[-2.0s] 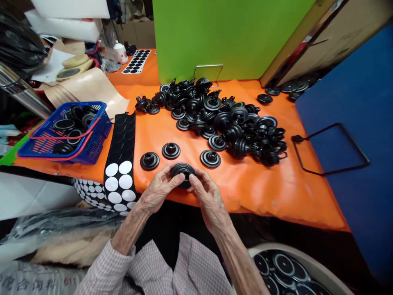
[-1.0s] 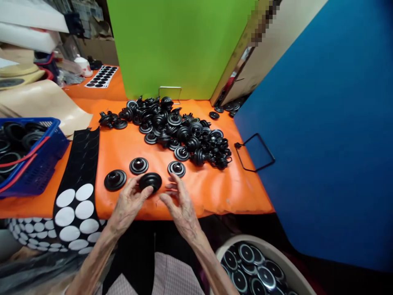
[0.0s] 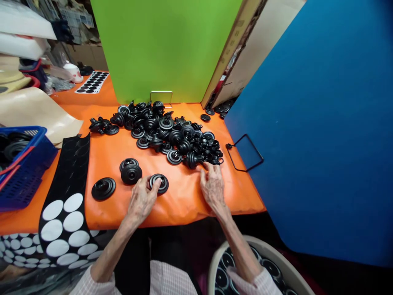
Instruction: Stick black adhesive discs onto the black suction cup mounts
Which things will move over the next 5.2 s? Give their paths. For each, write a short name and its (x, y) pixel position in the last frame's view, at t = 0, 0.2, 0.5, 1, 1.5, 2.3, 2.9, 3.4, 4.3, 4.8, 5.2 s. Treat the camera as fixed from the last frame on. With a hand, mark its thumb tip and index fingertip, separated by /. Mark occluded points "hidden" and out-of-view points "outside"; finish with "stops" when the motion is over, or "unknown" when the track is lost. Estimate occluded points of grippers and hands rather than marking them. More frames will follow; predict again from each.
black suction cup mount: (158, 184) (158, 184) (153, 189) (148, 198) (148, 198) (149, 189) (147, 196) (144, 190) (133, 165) stops
black suction cup mount: hidden hidden hidden hidden hidden hidden hidden hidden (156, 198) (148, 201) (134, 199)
black suction cup mount: hidden hidden hidden hidden hidden hidden hidden hidden (167, 197) (165, 175) (160, 172)
small black cap nut: hidden (208, 163) (192, 187) (181, 193) (170, 194) (149, 195) (146, 203) hidden hidden hidden hidden
left hand: (160, 181)/(154, 179) (163, 186)/(156, 179) (159, 189)/(149, 182) (149, 199)/(148, 190) (153, 200)/(152, 190) (144, 193)/(142, 185) (145, 206)/(144, 192) (146, 193)/(143, 183) (155, 189)/(166, 189) (141, 192)/(149, 184) (133, 186)/(136, 190)
right hand: (200, 170)/(197, 166) (205, 167)/(202, 168) (194, 181)/(196, 189) (179, 197)/(178, 190) (154, 208)/(149, 194) (151, 199)/(155, 187) (146, 207)/(152, 191) (157, 193)/(163, 179) (157, 208)/(163, 187) (162, 179)/(168, 165) (214, 165)/(214, 164)

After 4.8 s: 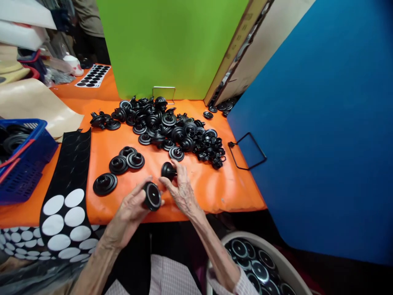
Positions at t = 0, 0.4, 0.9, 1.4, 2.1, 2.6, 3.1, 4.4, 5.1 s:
black suction cup mount: (152, 196) (135, 195) (137, 198) (136, 207) (140, 202) (137, 186) (119, 173) stops
black suction cup mount: (168, 171) (163, 168) (163, 168) (163, 168) (163, 168) (163, 168) (161, 175) (145, 197) (149, 194)
small black cap nut: (217, 164) (218, 162) (185, 187) (156, 203) hidden hidden hidden hidden hidden
left hand: (145, 187)/(152, 179) (136, 181)/(139, 185) (136, 186)/(140, 189) (150, 196)/(149, 190) (154, 203)/(154, 192) (142, 178)/(141, 176) (153, 182)/(154, 182) (149, 192)/(153, 189) (151, 198)/(152, 187)
right hand: (166, 175)/(171, 161) (217, 162)/(217, 161) (184, 188)/(184, 177) (158, 205)/(156, 194) (156, 201)/(158, 194) (178, 188)/(177, 186) (163, 176)/(160, 171) (159, 200)/(157, 191) (153, 199)/(154, 190)

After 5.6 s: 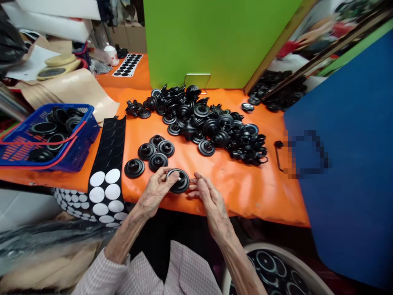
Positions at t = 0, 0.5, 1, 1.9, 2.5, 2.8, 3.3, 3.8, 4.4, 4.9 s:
black suction cup mount: (178, 180) (178, 161) (173, 161) stops
black suction cup mount: (206, 147) (205, 146) (192, 176) (183, 187) (181, 184) (185, 184) (174, 173) (174, 156) stops
black suction cup mount: hidden hidden hidden hidden hidden hidden hidden hidden (191, 128) (189, 142)
small black cap nut: (180, 179) (172, 161) (170, 162) (170, 162) (170, 162) (170, 162) hidden hidden hidden hidden
small black cap nut: hidden hidden (235, 156) (211, 179) (191, 189) hidden hidden hidden hidden hidden
small black cap nut: hidden hidden hidden hidden hidden hidden hidden (268, 161) (208, 179) (208, 179)
left hand: (178, 170)/(177, 169) (177, 170)/(172, 165) (192, 173)/(184, 169) (185, 180)/(181, 182) (186, 184)/(183, 181) (190, 188)/(186, 178) (184, 173)/(176, 164) (175, 155)/(170, 148) (197, 129)/(191, 124) (203, 136)/(196, 137)
right hand: (200, 180)/(192, 174) (208, 149)/(208, 144) (229, 159)/(229, 153) (210, 182)/(207, 177) (190, 194)/(186, 183) (193, 190)/(192, 179) (215, 176)/(209, 170) (262, 162)/(261, 159) (210, 155)/(208, 147) (194, 149)/(202, 138)

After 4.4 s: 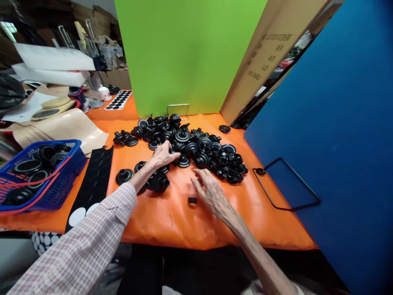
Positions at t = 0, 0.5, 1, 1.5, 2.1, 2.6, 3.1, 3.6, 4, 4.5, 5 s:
black suction cup mount: (174, 153) (168, 170) (154, 208) (156, 210) (158, 215) (158, 215) (161, 210) (157, 209) (157, 215) (160, 212) (160, 212)
black suction cup mount: hidden (182, 173) (191, 177) stops
small black cap nut: (192, 201) (192, 201) (192, 201) (188, 206) (171, 216) (168, 219) (165, 221) (163, 221) (162, 221) (170, 215) (168, 217)
left hand: (179, 154)/(174, 150) (179, 164)/(175, 164) (158, 216)/(156, 194) (162, 218)/(155, 203) (166, 223)/(160, 204) (163, 220)/(160, 205) (163, 224)/(161, 200) (158, 215)/(158, 196) (154, 207)/(162, 206) (156, 204)/(166, 204) (162, 211)/(168, 207)
right hand: (192, 179)/(190, 172) (174, 176)/(182, 164) (190, 196)/(192, 189) (189, 204)/(184, 207) (169, 223)/(168, 211) (169, 221)/(172, 204) (165, 222)/(166, 205) (164, 213)/(164, 206) (164, 225)/(160, 211) (166, 223)/(165, 209) (165, 223)/(163, 210)

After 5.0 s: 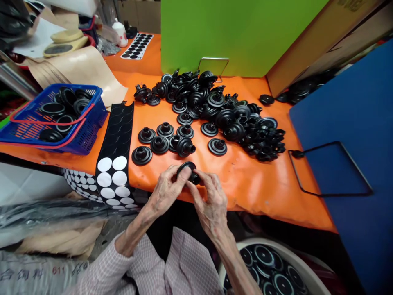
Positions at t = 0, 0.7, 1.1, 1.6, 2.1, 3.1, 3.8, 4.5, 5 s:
black suction cup mount: (187, 172) (187, 171) (173, 153) (174, 145) stops
black suction cup mount: (217, 146) (217, 146) (217, 146) (198, 171) (194, 172) (182, 176) (188, 175) (183, 161) (177, 160)
small black cap nut: hidden hidden (305, 150) (305, 150) (274, 158) (206, 177) hidden hidden hidden
left hand: (190, 171)/(193, 170) (190, 181)/(190, 169) (178, 155)/(171, 146) (205, 166)/(205, 166) (193, 163)/(198, 168) (188, 174)/(189, 172) (195, 184)/(193, 171) (192, 160)/(182, 150) (186, 167)/(182, 163)
right hand: (191, 182)/(191, 170) (190, 178)/(191, 173) (215, 158)/(212, 153) (227, 166)/(222, 160) unknown

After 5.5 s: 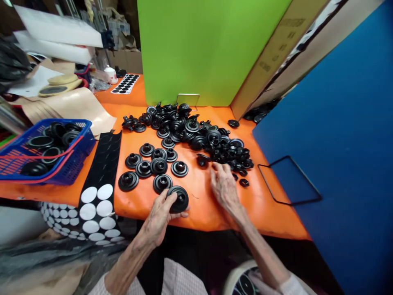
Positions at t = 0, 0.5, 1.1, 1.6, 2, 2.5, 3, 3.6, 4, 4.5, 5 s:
black suction cup mount: (177, 199) (164, 204) (164, 203) (167, 202) (162, 207) (142, 208) (112, 198) (151, 170) (136, 158) stops
small black cap nut: hidden (204, 185) (177, 205) hidden hidden hidden hidden hidden hidden hidden hidden
long strip of black adhesive discs: (99, 185) (99, 185) (99, 185) (99, 185) (99, 185) (99, 185) (99, 185) (99, 185) (104, 189) (95, 197) (96, 191)
left hand: (180, 191)/(181, 195) (166, 196)/(170, 198) (169, 201)/(171, 196) (174, 209)/(172, 195) (165, 213)/(165, 198) (138, 199)/(151, 196) (100, 199)/(117, 185) (101, 203)/(95, 191) (89, 197)/(86, 199) (83, 202)/(87, 203) (82, 201)/(89, 205)

